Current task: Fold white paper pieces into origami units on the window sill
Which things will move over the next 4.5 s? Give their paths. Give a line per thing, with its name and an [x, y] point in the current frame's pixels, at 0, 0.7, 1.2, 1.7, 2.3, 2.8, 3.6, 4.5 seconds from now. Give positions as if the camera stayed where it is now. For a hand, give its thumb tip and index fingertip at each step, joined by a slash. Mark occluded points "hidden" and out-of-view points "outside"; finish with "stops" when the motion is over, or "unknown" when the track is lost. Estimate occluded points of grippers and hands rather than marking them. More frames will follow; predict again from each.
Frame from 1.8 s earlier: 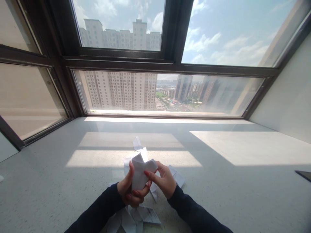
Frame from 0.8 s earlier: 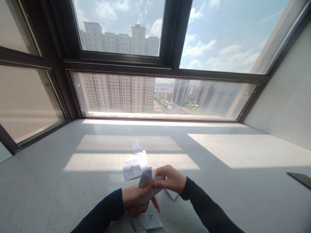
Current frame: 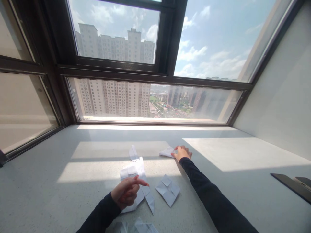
square white origami piece: [168, 190] [166, 190] [136, 166] [112, 157] [112, 158] [133, 166] [134, 169] [116, 161]
square white origami piece: [129, 173] [129, 173] [129, 173] [129, 173] [129, 169] [137, 168] [135, 170] [116, 161]
left hand: [138, 175]/[147, 185] [125, 163]/[132, 164] [135, 171]/[135, 166] [111, 161]/[109, 156] [113, 162]/[108, 158] [134, 182]/[133, 162] [136, 171]/[131, 166] [118, 160]/[113, 157]
right hand: [172, 154]/[175, 151] [162, 182]/[167, 178] [149, 171]/[151, 164] [150, 171]/[149, 170] [138, 166]/[141, 169] [146, 168]/[148, 170] [144, 171]/[146, 173] [137, 177]/[137, 171]

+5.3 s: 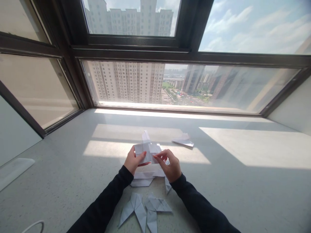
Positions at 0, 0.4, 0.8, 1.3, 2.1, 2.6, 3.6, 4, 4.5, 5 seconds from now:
square white origami piece: [142, 153] [149, 156] [147, 155] [149, 157] [153, 158] [153, 158] [185, 152] stops
square white origami piece: [142, 153] [149, 156] [147, 155] [149, 157] [153, 158] [153, 158] [185, 152] stops
square white origami piece: [155, 153] [157, 156] [158, 154] [161, 153] [153, 158] [153, 158] [185, 152] stops
boat-shaped white origami piece: [165, 156] [165, 156] [165, 156] [165, 156] [165, 156] [165, 156] [165, 156] [165, 156] [163, 155] [159, 150]
left hand: [148, 152]/[144, 148] [155, 162]/[150, 149] [153, 159]/[148, 149] [145, 148]/[149, 148] [153, 158]/[152, 152] [158, 163]/[152, 154] [146, 155]/[147, 151] [143, 154]/[145, 150] [142, 153]/[144, 149] [151, 158]/[147, 147]
right hand: [156, 157]/[158, 159] [157, 156]/[156, 154] [165, 151]/[164, 149] [164, 153]/[165, 154] [158, 156]/[160, 150] [156, 158]/[157, 161] [189, 151]/[190, 155] [189, 148]/[193, 149] [160, 163]/[163, 150] [166, 158]/[160, 150]

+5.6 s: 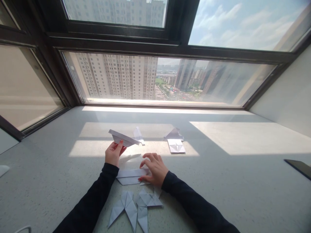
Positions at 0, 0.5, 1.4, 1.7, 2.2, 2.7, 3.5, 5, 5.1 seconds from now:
boat-shaped white origami piece: [123, 138] [120, 142] [131, 145] [114, 140] [129, 149] [140, 159] [139, 157] [147, 156] [147, 157]
boat-shaped white origami piece: [132, 176] [148, 151] [131, 146] [114, 140] [130, 150] [140, 159] [139, 157] [147, 156] [147, 157]
boat-shaped white origami piece: [139, 135] [139, 135] [139, 135] [137, 135] [146, 142] [140, 158] [139, 157] [147, 156] [147, 157]
left hand: [124, 142]/[123, 142] [125, 143]/[118, 137] [132, 143]/[131, 141] [116, 139]/[115, 136] [134, 148]/[133, 146] [142, 163]/[143, 156] [143, 156]/[142, 153] [139, 158]/[139, 161] [139, 158]/[139, 161]
right hand: [140, 181]/[142, 168] [157, 148]/[159, 149] [151, 147]/[154, 147] [139, 142]/[143, 140] [161, 150]/[160, 149] [154, 156]/[153, 157] [154, 157]/[156, 145] [169, 130]/[165, 129] [175, 127]/[170, 127]

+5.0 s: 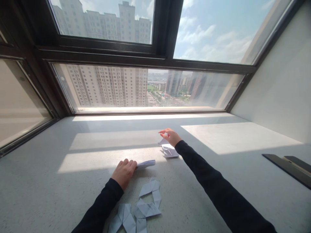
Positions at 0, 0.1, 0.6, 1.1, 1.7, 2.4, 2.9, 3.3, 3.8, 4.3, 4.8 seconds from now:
boat-shaped white origami piece: [142, 164] [142, 165] [141, 164] [141, 165] [142, 168] [175, 165] stops
boat-shaped white origami piece: [142, 164] [142, 165] [141, 164] [141, 165] [142, 168] [175, 165] stops
boat-shaped white origami piece: [142, 164] [142, 165] [141, 164] [141, 165] [143, 168] [175, 165] stops
butterfly-shaped white origami piece: [153, 188] [153, 188] [153, 188] [153, 188] [153, 188] [153, 188] [153, 188] [150, 170] [131, 156] [133, 158] [136, 160]
butterfly-shaped white origami piece: [144, 212] [144, 212] [144, 212] [144, 212] [144, 212] [144, 212] [144, 212] [144, 212] [144, 215] [145, 167] [144, 159]
left hand: [135, 168]/[135, 171] [135, 168]/[135, 171] [135, 167]/[135, 170] [135, 168]/[135, 171] [139, 169]/[139, 171] [145, 175]/[146, 175] [143, 171]/[143, 173] [137, 163]/[139, 169] [131, 158]/[129, 157] [134, 160]/[127, 150] [137, 164]/[133, 155]
right hand: [162, 137]/[159, 135] [168, 133]/[163, 133] [164, 135]/[165, 133] [164, 127]/[165, 126] [147, 169]/[147, 167] [179, 160]/[180, 162] [179, 157]/[178, 152] [150, 172]/[156, 171] [139, 210]/[139, 180] [149, 163]/[149, 157] [148, 161]/[150, 162]

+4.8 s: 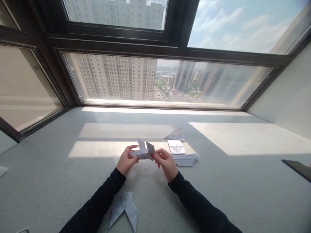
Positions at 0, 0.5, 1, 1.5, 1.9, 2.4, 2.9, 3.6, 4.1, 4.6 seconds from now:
butterfly-shaped white origami piece: [140, 151] [144, 154] [146, 157] [148, 157] [147, 164] [135, 149] [136, 149] [144, 157] stops
butterfly-shaped white origami piece: [149, 152] [148, 154] [147, 157] [148, 157] [147, 164] [135, 149] [136, 149] [144, 157] stops
butterfly-shaped white origami piece: [125, 206] [125, 206] [125, 206] [125, 206] [125, 206] [122, 209] [149, 151] [144, 158] stops
left hand: [142, 156]/[137, 147] [147, 163]/[144, 148] [146, 162]/[145, 150] [145, 161]/[145, 162] [147, 166]/[145, 169] [138, 153]/[136, 153] [141, 153]/[138, 156] [148, 165]/[146, 166] [147, 171]/[148, 167] [147, 163]/[146, 165]
right hand: [153, 154]/[154, 155] [151, 157]/[153, 157] [150, 160]/[153, 152] [149, 160]/[152, 162] [149, 164]/[153, 167] outside/[119, 201] [154, 153]/[155, 151] [149, 160]/[149, 156] [149, 160]/[152, 156] [149, 161]/[154, 151]

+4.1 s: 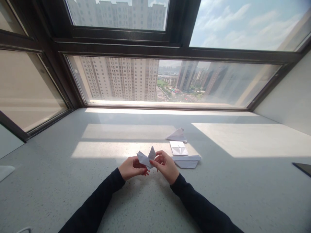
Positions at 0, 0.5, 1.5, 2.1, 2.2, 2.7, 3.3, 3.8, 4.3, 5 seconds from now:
butterfly-shaped white origami piece: [147, 159] [147, 158] [150, 162] [187, 189] [192, 186] [192, 179] stops
butterfly-shaped white origami piece: [147, 159] [147, 158] [150, 162] [187, 189] [192, 186] [192, 179] stops
butterfly-shaped white origami piece: [147, 159] [147, 159] [150, 162] [187, 189] [192, 186] [192, 179] stops
left hand: [149, 173]/[149, 168] [148, 164]/[147, 166] [150, 165]/[147, 164] [141, 155]/[146, 155] [143, 157]/[148, 157] [144, 159]/[148, 158] [140, 156]/[141, 157] [134, 148]/[133, 159] stops
right hand: [150, 161]/[154, 158] [150, 162]/[155, 152] [149, 167]/[152, 168] [188, 194]/[188, 195] [194, 190]/[195, 192] [196, 181]/[199, 173] [176, 172]/[182, 174] [143, 163]/[150, 179] [143, 169]/[149, 183] [140, 172]/[147, 184]

